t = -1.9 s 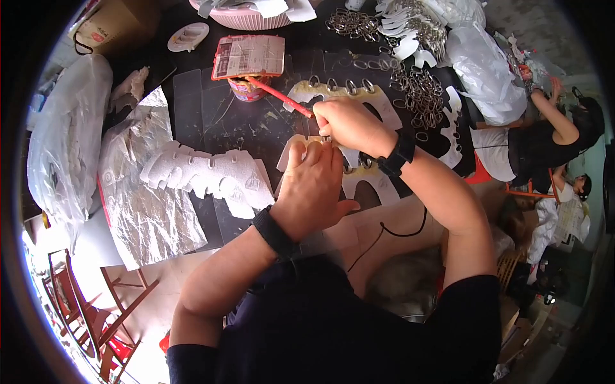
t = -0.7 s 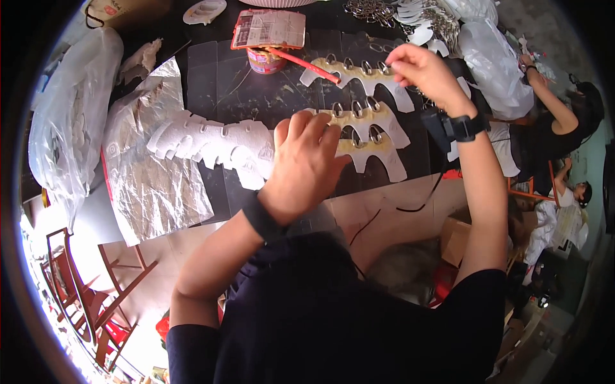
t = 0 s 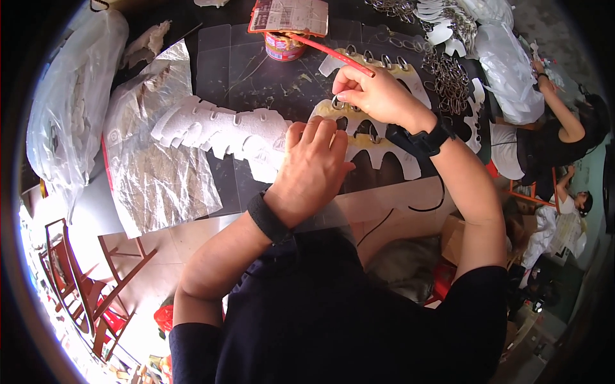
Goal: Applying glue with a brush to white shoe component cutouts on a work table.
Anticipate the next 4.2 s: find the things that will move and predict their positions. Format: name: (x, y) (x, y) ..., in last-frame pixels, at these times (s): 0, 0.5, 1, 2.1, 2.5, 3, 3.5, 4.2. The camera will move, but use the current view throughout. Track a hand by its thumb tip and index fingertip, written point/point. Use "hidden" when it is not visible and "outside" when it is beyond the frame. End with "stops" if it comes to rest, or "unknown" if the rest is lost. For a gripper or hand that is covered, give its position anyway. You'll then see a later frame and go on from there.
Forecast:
white glued shoe cutout with rings: (354, 116) (354, 116) (354, 116) (354, 116) (354, 116) (354, 116) (354, 116) (381, 118)
left hand: (344, 167)/(344, 137) (347, 169)/(347, 133) (351, 168)/(348, 121) (360, 164)/(347, 109) (363, 166)/(350, 116) (371, 152)/(347, 106) (360, 109)/(337, 86) (318, 101)/(314, 76)
right hand: (340, 94)/(340, 92) (339, 93)/(340, 90) (338, 92)/(339, 90) (338, 92)/(342, 88) (341, 90)/(347, 86) (344, 81)/(352, 76) (408, 156)/(416, 148) (399, 114)/(404, 107)

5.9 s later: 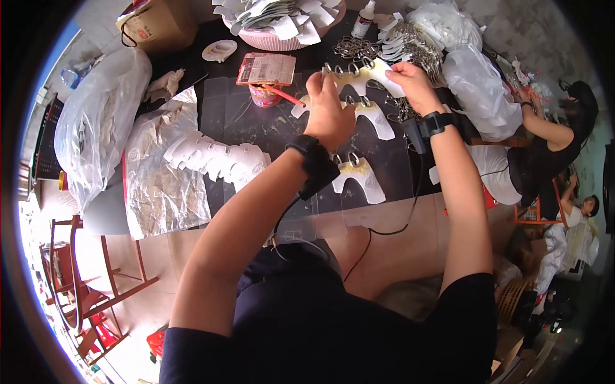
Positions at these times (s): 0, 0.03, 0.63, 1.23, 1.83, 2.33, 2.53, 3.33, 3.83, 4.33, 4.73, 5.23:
white glued shoe cutout with rings: (357, 79) (357, 78) (341, 83) stops
oval metal ring: (339, 71) (337, 71) (325, 77) stops
oval metal ring: (327, 68) (325, 68) (310, 77) stops
oval metal ring: hidden hidden hidden hidden (383, 79) (320, 159) (320, 162) stops
oval metal ring: (368, 62) (366, 62) (353, 72) stops
left hand: (348, 107)/(332, 73) (347, 105)/(331, 71) (363, 145)/(363, 110) (314, 244)/(310, 235) (320, 231)/(322, 208) (325, 222)/(329, 192) (326, 222)/(330, 192) (326, 223)/(328, 193) (329, 221)/(331, 185) (332, 219)/(329, 177) (333, 219)/(330, 175) (335, 224)/(327, 170)
right hand: (384, 73)/(385, 71) (382, 73)/(384, 71) (368, 78)/(372, 79) (372, 63)/(373, 62) (383, 80)/(385, 76) (326, 156)/(328, 154) (325, 156)/(327, 157) (322, 157)/(325, 154) (324, 155)/(325, 152) (323, 155)/(324, 152) (322, 156)/(326, 153) (320, 158)/(327, 155)

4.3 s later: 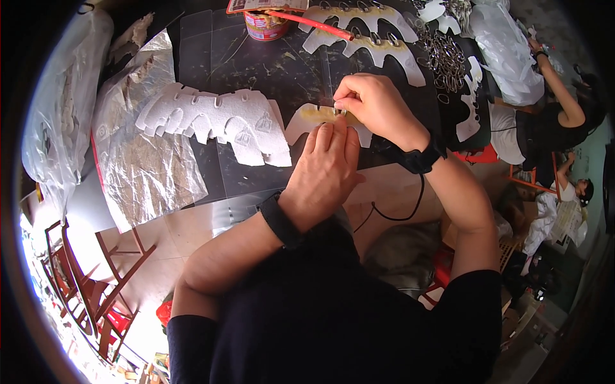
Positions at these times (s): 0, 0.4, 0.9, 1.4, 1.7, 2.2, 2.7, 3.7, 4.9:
oval metal ring: (340, 109) (340, 111) (338, 114) (339, 110) (343, 93) stops
left hand: (354, 178)/(354, 129) (354, 178)/(355, 127) (358, 184)/(352, 121) (363, 187)/(355, 135) (341, 199)/(340, 156) (333, 187)/(335, 145) (336, 193)/(340, 152) (333, 163)/(334, 119) (348, 156)/(333, 99)
right hand: (342, 99)/(343, 96) (341, 101)/(346, 97) (337, 104)/(346, 100) (342, 98)/(345, 97) (372, 74)/(366, 72) (406, 5)/(403, 4) (404, 3)/(408, 3) (326, 77)/(328, 77) (329, 76)/(330, 77)

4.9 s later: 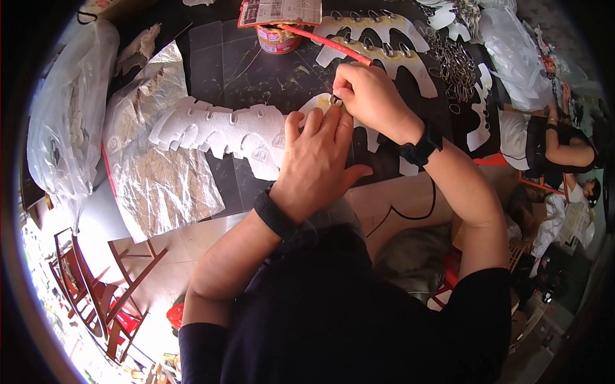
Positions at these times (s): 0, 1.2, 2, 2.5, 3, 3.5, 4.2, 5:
white glued shoe cutout with rings: (358, 117) (358, 117) (366, 120) (388, 109) (404, 108) (411, 112) (160, 93) (149, 93)
oval metal ring: (357, 107) (357, 107) (355, 99) (384, 100) (134, 96) stops
oval metal ring: (336, 100) (335, 86) (321, 81) (358, 88) (123, 105) stops
left hand: (363, 169)/(348, 113) (330, 157)/(317, 124) (331, 148)/(315, 124) (353, 161)/(347, 140) (333, 210)/(331, 196) (367, 105)/(352, 87) (113, 125)/(114, 118) (319, 236)/(328, 194)
right hand: (343, 88)/(344, 89) (344, 81)/(343, 77) (406, 145)/(412, 131) (430, 126)/(434, 114) (443, 130)/(449, 120) (440, 128)/(443, 114) (192, 63)/(188, 61) (411, 100)/(416, 88)

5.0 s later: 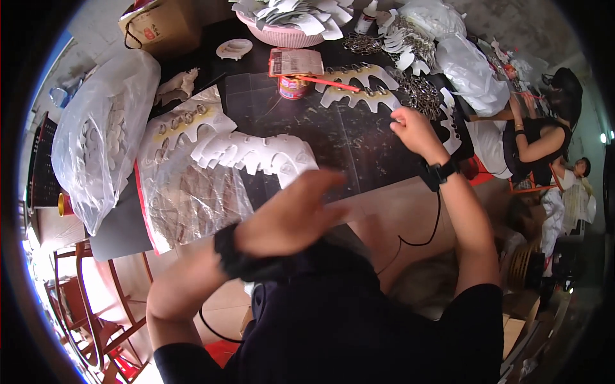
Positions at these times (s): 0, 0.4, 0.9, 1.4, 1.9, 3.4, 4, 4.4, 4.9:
white glued shoe cutout with rings: (359, 75) (359, 75) (359, 75) (359, 75) (359, 75) (359, 82) (368, 131) stops
white glued shoe cutout with rings: (363, 96) (362, 98) (375, 126) (330, 168) (166, 174) stops
oval metal ring: hidden hidden hidden hidden hidden (354, 75) (360, 119) stops
oval metal ring: hidden hidden hidden hidden hidden (340, 72) (346, 114) stops
oval metal ring: hidden hidden hidden hidden hidden (379, 76) (386, 125) stops
left hand: (340, 211)/(342, 183) (329, 112)/(315, 105) (333, 119)/(325, 121) (284, 153)/(278, 142) (137, 191)/(135, 185) (346, 125)/(327, 116) (382, 211)/(387, 185) (391, 190)/(396, 158) (392, 194)/(397, 158)
right hand: (391, 127)/(393, 118) (390, 111)/(397, 101) (402, 141)/(401, 134) (385, 168)/(372, 154) (195, 166)/(196, 154) (387, 91)/(386, 66) (408, 140)/(404, 126) (387, 123)/(381, 116) (385, 128)/(385, 119)

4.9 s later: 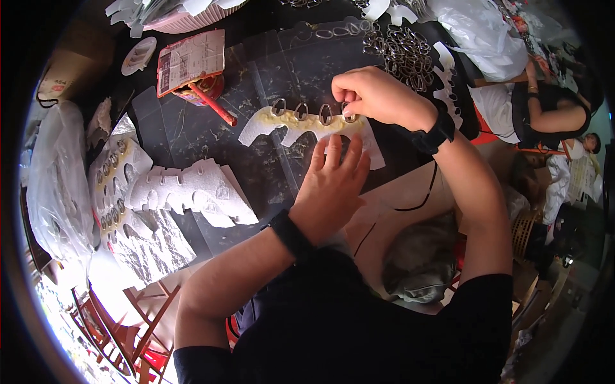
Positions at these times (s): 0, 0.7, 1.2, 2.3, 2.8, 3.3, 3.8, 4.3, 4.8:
white glued shoe cutout with rings: (317, 126) (317, 126) (317, 126) (311, 134) (256, 209) (143, 254) (128, 256) stops
oval metal ring: (349, 112) (348, 114) (352, 113) hidden (272, 198) (140, 246) hidden hidden hidden
plain white shoe cutout: hidden hidden hidden hidden hidden hidden (198, 165) (211, 163) (254, 131)
left hand: (359, 201)/(365, 155) (358, 201)/(362, 156) (366, 209)/(369, 172) (259, 132)/(246, 116) (184, 207)/(173, 191) (108, 269)/(102, 262) (142, 248)/(129, 226) (149, 196)/(138, 186) (162, 157)/(156, 138)
right hand: (348, 110)/(346, 98) (345, 104)/(348, 100) (350, 106)/(353, 100) (362, 148)/(370, 126) (352, 199)/(350, 190) (160, 260)/(160, 249) (241, 189)/(233, 146) (253, 175)/(246, 146) (305, 148)/(302, 115)

